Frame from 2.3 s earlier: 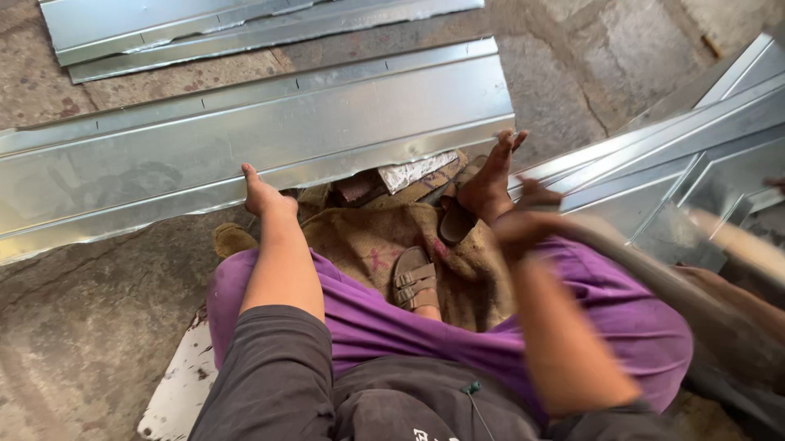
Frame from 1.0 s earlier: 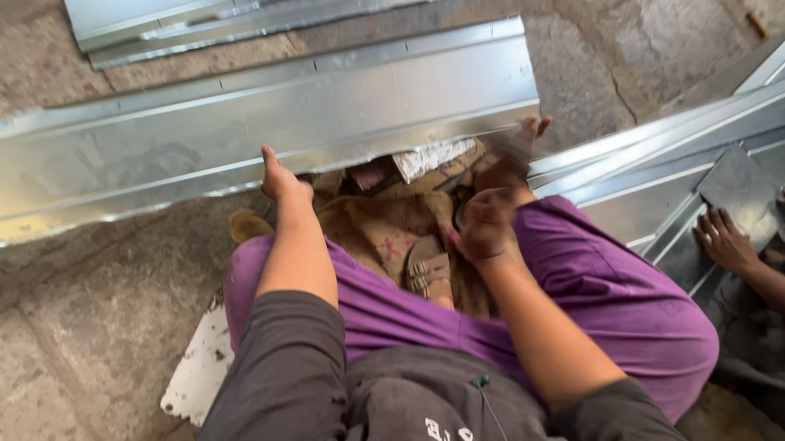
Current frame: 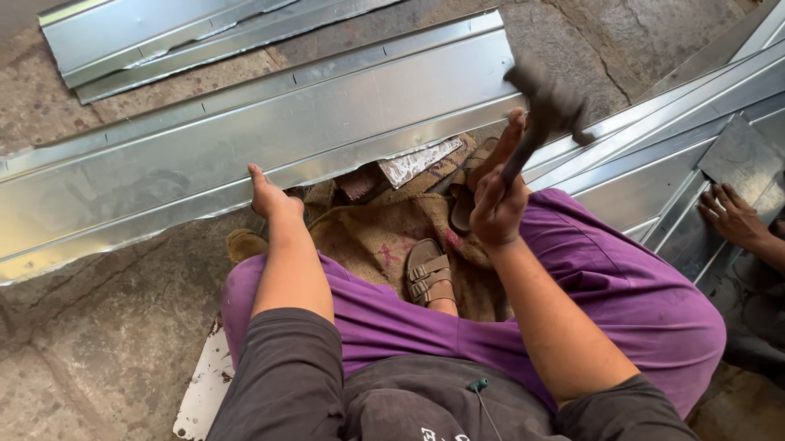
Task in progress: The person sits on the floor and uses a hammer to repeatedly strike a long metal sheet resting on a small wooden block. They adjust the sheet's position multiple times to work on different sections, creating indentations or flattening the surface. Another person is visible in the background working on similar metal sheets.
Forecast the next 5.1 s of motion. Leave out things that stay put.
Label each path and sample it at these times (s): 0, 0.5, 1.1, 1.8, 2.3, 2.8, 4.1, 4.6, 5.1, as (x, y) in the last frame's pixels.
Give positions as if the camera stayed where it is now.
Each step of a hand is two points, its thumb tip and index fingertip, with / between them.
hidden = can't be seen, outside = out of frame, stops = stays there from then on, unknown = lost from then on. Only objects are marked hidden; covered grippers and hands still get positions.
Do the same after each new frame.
long galvanized metal sheet: (243, 147) (242, 148) (233, 147) (228, 157) (224, 157) (226, 160) (182, 177) (183, 180) (190, 184)
ball-peen hammer: (527, 145) (440, 173) (448, 176) (545, 114) (468, 165) (453, 179) (446, 156) (438, 156) (436, 155)
left hand: (249, 162)/(262, 170) (251, 165)/(263, 172) (247, 162)/(260, 168) (251, 170)/(261, 180) (251, 169)/(259, 179) (285, 163)/(293, 159) (184, 192)/(217, 208) (191, 197)/(220, 214) (188, 216)/(231, 226)
right hand: (491, 175)/(489, 169) (447, 199)/(457, 201) (460, 198)/(472, 203) (518, 159)/(509, 149) (472, 200)/(478, 209) (456, 205)/(467, 211) (452, 184)/(466, 193) (443, 189)/(456, 196) (442, 187)/(456, 193)

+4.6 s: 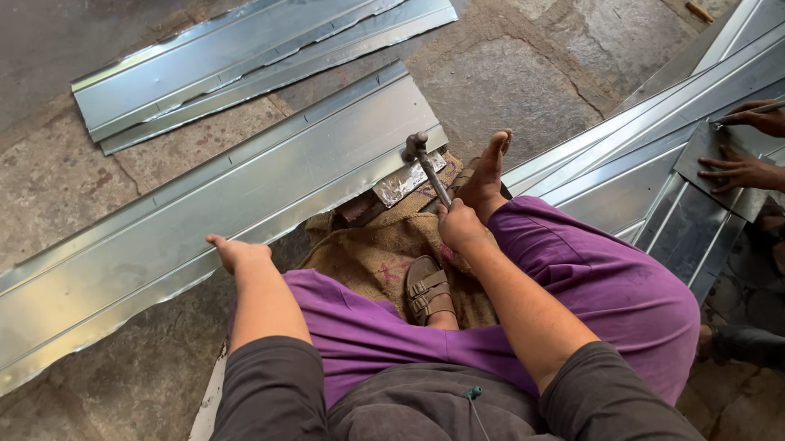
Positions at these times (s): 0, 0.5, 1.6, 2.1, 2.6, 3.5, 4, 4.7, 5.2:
long galvanized metal sheet: (196, 220) (203, 223) (95, 105) (181, 76) (270, 45) (386, 146) (419, 131) (445, 109) (514, 81)
ball-peen hammer: (432, 175) (430, 174) (511, 157) (468, 200) (465, 196) (453, 208) (460, 211) (497, 184) (489, 174)
left hand: (205, 235)/(232, 250) (203, 253)/(242, 260) outside unknown
right hand: (440, 205)/(453, 210) (439, 203)/(453, 208) (492, 193)/(493, 212) (454, 221)/(460, 235) (450, 224)/(458, 238) (444, 231)/(454, 243) (452, 233)/(460, 243) (481, 211)/(486, 225) (477, 197)/(482, 208)

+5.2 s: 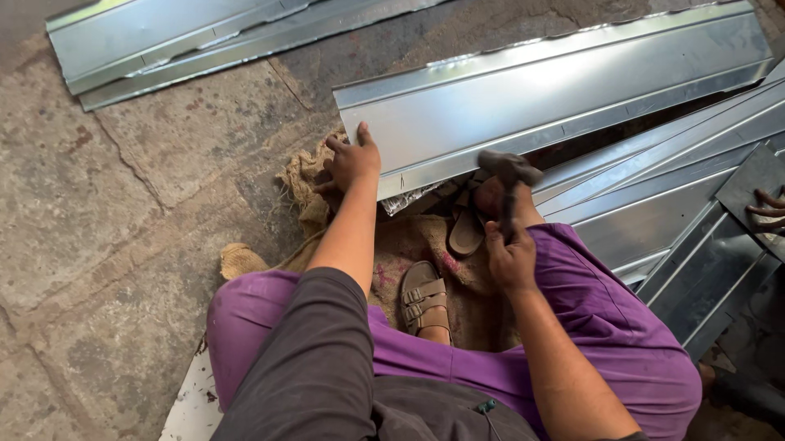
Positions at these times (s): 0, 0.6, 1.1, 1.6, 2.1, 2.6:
long galvanized metal sheet: (552, 96) (552, 95) (540, 108) stops
ball-peen hammer: (508, 200) (502, 203) (519, 184) (542, 159) (452, 226) (450, 238)
left hand: (364, 127)/(330, 143) (358, 128)/(346, 149) (363, 142)/(360, 161) stops
right hand: (491, 223)/(494, 233) (490, 226)/(496, 244) (571, 209)/(558, 202) (514, 228)/(512, 203) (458, 259)/(464, 264) (455, 257)/(463, 259)

